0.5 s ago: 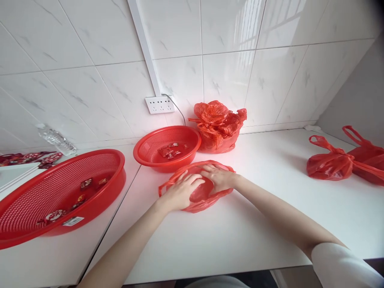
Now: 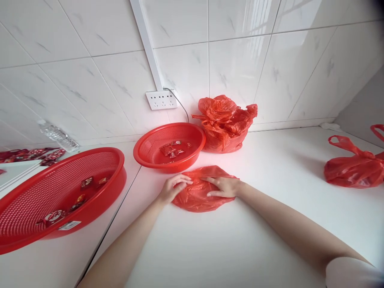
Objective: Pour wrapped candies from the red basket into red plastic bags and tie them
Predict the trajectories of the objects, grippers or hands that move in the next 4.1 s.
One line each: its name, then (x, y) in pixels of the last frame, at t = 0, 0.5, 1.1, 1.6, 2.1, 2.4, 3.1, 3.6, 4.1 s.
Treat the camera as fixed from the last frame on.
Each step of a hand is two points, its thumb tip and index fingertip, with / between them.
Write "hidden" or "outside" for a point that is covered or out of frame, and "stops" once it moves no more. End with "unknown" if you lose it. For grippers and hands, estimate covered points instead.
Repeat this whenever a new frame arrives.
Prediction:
red plastic bag: (203, 190) (198, 210) (196, 201) stops
red plastic basket: (170, 147) (166, 148) (165, 139) (182, 132) (183, 130) (180, 130) (168, 128) (168, 125) (159, 125)
large red snack packet: (170, 150) (170, 150) (155, 136) (179, 158) (181, 157) (180, 158) (172, 156) (179, 158) (176, 160)
left hand: (187, 181)/(190, 181) (158, 162)/(174, 166) (172, 177)/(173, 174) (183, 184)/(184, 180) (183, 185)/(182, 177) (182, 183)/(182, 180) (179, 180)/(182, 173) (177, 180)/(178, 172) (175, 178)/(175, 169)
right hand: (209, 197)/(201, 178) (206, 197)/(199, 197) (191, 183)/(192, 181) (206, 154)/(198, 148) (203, 166)/(199, 165) (203, 164)/(197, 164) (196, 179)/(190, 173) (201, 181)/(191, 177) (195, 181)/(186, 177)

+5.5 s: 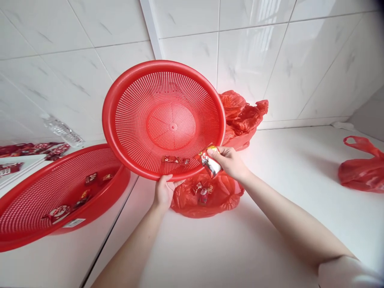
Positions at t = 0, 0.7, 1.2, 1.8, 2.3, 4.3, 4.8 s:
red plastic basket: (164, 121) (207, 115) (192, 122) (159, 118) (219, 75) (29, 230) (18, 203)
red plastic basket: (65, 194) (65, 194) (65, 194) (65, 194) (56, 198) hidden (165, 147)
large red snack packet: (211, 160) hidden hidden (206, 189) stops
small red and gold candy: (172, 160) (187, 163) (199, 172) hidden hidden hidden hidden
left hand: (173, 174)/(175, 167) (192, 186)/(194, 174) (184, 181)/(182, 167) (170, 173)/(172, 170) (124, 178)/(116, 169) unknown
right hand: (208, 151)/(208, 162) (194, 181)/(188, 161) (195, 175)/(199, 176) (205, 167)/(201, 155) (247, 131)/(259, 118) (108, 215)/(115, 196) (117, 198)/(114, 182)

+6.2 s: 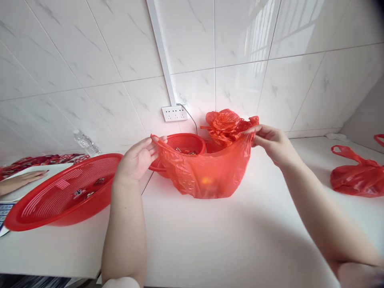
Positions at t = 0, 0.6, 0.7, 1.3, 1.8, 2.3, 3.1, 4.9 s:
red plastic bag: (207, 170) (208, 187) (209, 185) (208, 185) (203, 182) (206, 177) (209, 175) (307, 166)
left hand: (153, 139)/(158, 141) (227, 169)/(226, 171) (223, 162)/(222, 171) (209, 149)/(215, 154) (197, 143)/(206, 139) (205, 153)/(208, 160) (198, 145)/(200, 160) (199, 167)/(194, 173)
right hand: (249, 136)/(246, 135) (212, 158)/(208, 158) (215, 154)/(209, 153) (215, 164)/(220, 160) (221, 157)/(226, 156) (212, 158)/(203, 147) (218, 145)/(215, 150) unknown

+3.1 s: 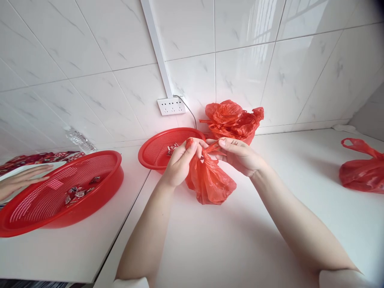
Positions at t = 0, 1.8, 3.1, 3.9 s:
red plastic bag: (210, 178) (327, 167) stops
red plastic bag: (223, 113) (223, 113) (224, 149) (203, 177)
left hand: (196, 142)/(199, 159) (198, 166)/(193, 171) (207, 155)/(194, 129) (213, 175)/(212, 174)

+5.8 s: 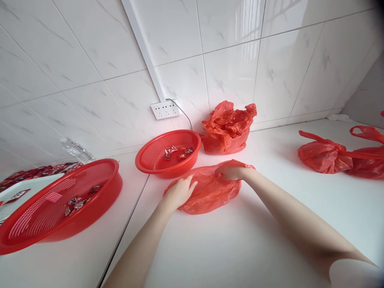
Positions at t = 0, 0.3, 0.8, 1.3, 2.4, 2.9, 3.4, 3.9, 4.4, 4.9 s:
red plastic bag: (207, 190) (201, 195) (204, 194) (203, 193) (200, 198) stops
red plastic basket: (169, 153) (169, 153) (169, 153) (169, 153) (164, 131) (167, 132) (152, 137) (169, 134) (159, 138) (163, 137)
dark red wrapped candy: hidden hidden hidden hidden (181, 164) (190, 165) (198, 174) (197, 186) stops
small dark wrapped candy: hidden hidden hidden hidden hidden hidden (181, 168) (192, 172) (200, 179) (207, 185)
small orange wrapped candy: hidden hidden hidden hidden hidden (198, 152) (185, 153) (199, 155) (191, 155) (193, 156)
red and white candy packet: hidden hidden hidden hidden (186, 156) (186, 161) (175, 161) (186, 161) (179, 163) (181, 163)
small maroon and white candy: hidden hidden hidden hidden hidden (192, 152) (180, 153) (192, 153) (184, 154) (186, 155)
left hand: (197, 184)/(195, 177) (198, 200)/(197, 184) (194, 200)/(201, 185) (166, 162)/(186, 170) (182, 182)/(185, 175) (186, 183)/(191, 179) (178, 180)/(179, 176) (186, 183)/(190, 175) (180, 180)/(183, 178) (181, 181)/(183, 177)
right hand: (223, 180)/(221, 180) (212, 188)/(199, 185) (224, 191)/(208, 179) (220, 189)/(206, 176) (196, 167)/(189, 159) (195, 167)/(194, 165) (200, 175)/(201, 179) (192, 178)/(189, 172) (197, 174)/(199, 181) unknown

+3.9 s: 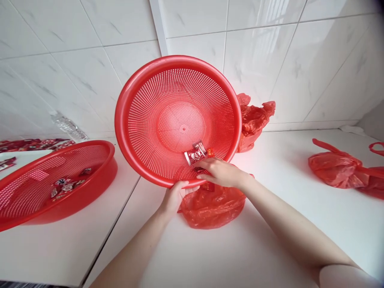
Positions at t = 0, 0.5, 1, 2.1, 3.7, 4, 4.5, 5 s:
red plastic basket: (178, 122) (166, 126) (171, 126) (182, 124) (171, 123) (172, 123) (176, 124) (210, 124)
small dark wrapped candy: (199, 170) (209, 180) (216, 186) (216, 186) (216, 186) (216, 186) hidden hidden
small orange wrapped candy: (209, 152) (200, 150) (202, 151) (208, 183) (211, 199) stops
red and white candy packet: (192, 156) (183, 157) (186, 157) (191, 163) (202, 161) (204, 160) (213, 187) (213, 187)
small maroon and white candy: (200, 148) (190, 148) (193, 149) (198, 151) (192, 147) (192, 148) (193, 150) (212, 158)
left hand: (190, 180)/(195, 172) (183, 176)/(186, 173) (184, 177)/(186, 172) (186, 179)/(191, 179) (182, 176)/(187, 171) (182, 176)/(187, 174) (183, 178)/(190, 176) (198, 190)/(204, 186)
right hand: (198, 175)/(194, 169) (204, 172)/(205, 180) unknown

